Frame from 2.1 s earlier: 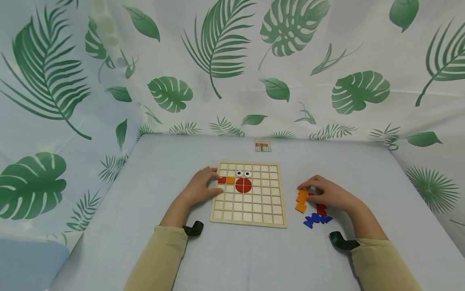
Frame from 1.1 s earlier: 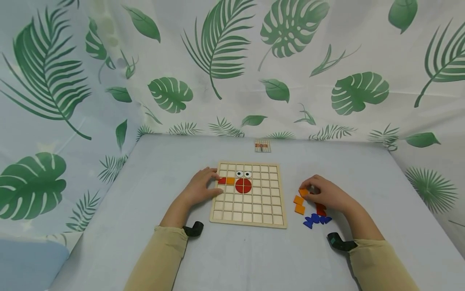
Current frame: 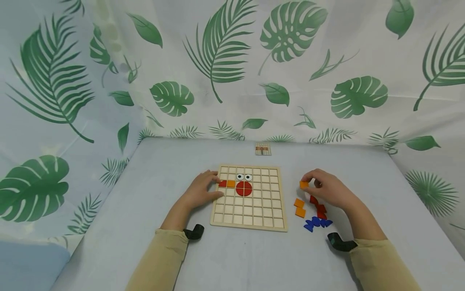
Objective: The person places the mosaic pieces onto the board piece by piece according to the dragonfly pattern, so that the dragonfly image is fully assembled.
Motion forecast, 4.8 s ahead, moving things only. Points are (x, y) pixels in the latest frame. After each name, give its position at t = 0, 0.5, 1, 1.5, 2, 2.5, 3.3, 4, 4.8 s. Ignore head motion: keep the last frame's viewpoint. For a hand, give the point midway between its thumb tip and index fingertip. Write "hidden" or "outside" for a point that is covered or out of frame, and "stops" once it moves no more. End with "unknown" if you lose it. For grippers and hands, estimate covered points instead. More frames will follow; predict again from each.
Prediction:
orange square tile: (304, 185) (290, 178) (265, 179) (242, 183) (232, 186) (231, 190) stops
right hand: (309, 186) (295, 179) (269, 180) (247, 183) (237, 188) (236, 190) (238, 187) (289, 178) (317, 197)

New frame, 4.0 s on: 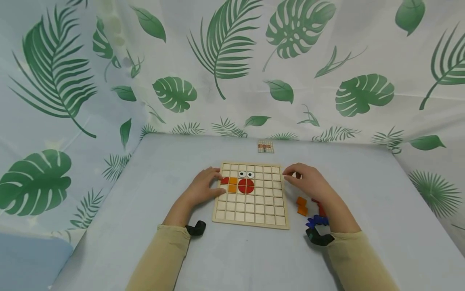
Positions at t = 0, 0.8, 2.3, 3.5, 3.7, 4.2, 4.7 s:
red quarter-circle tile: (316, 198) (316, 197) (315, 185) (314, 189) (314, 189) (312, 186) (285, 179)
right hand: (292, 176) (320, 195) (321, 184) (321, 190) (321, 191) (319, 188) (294, 181)

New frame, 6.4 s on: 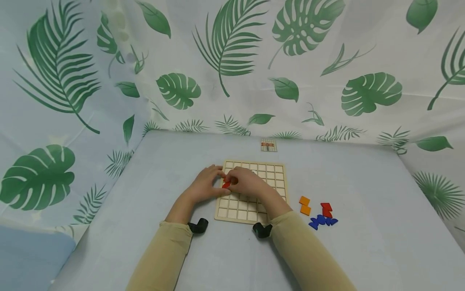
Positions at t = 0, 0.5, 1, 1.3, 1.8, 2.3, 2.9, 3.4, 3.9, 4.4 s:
right hand: (234, 185) (234, 186) (240, 180) (256, 174) (304, 174) (330, 188) (318, 197) (313, 199) stops

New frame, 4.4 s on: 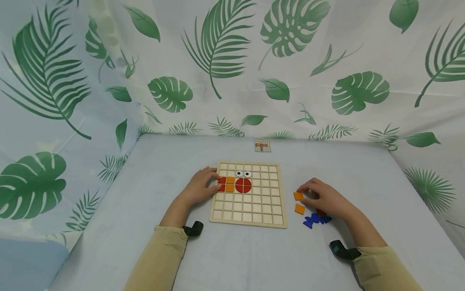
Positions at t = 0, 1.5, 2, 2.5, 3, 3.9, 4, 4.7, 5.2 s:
orange square tile: (299, 196) (298, 181) (278, 176) (258, 181) stops
right hand: (306, 197) (307, 182) (287, 177) (266, 180) (265, 181) (265, 181) (267, 180) (320, 184) (328, 201)

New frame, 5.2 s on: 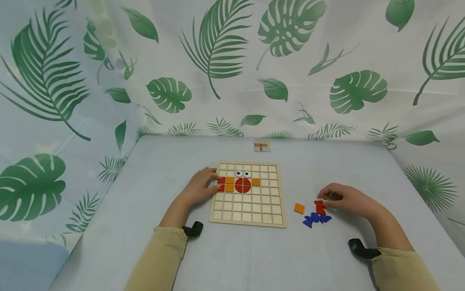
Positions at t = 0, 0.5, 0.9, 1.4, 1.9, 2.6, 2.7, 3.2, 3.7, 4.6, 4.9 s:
red quarter-circle tile: (319, 204) (318, 198) (319, 197) (320, 190) (321, 189) (321, 190) (321, 190) (322, 187) (303, 174) (266, 179) (264, 181)
right hand: (327, 200) (326, 198) (327, 198) (329, 190) (327, 191) (327, 192) (328, 192) (326, 189) (307, 177) (271, 181) (270, 182)

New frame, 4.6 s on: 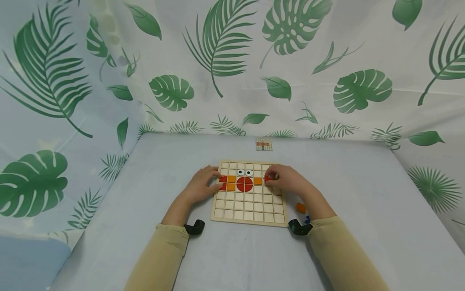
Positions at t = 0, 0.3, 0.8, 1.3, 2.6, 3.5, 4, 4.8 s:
orange square tile: (301, 208) (301, 208) (301, 208) (301, 208) (301, 208) (301, 200) stops
right hand: (273, 181) (272, 181) (272, 181) (277, 178) (312, 202) (309, 199) stops

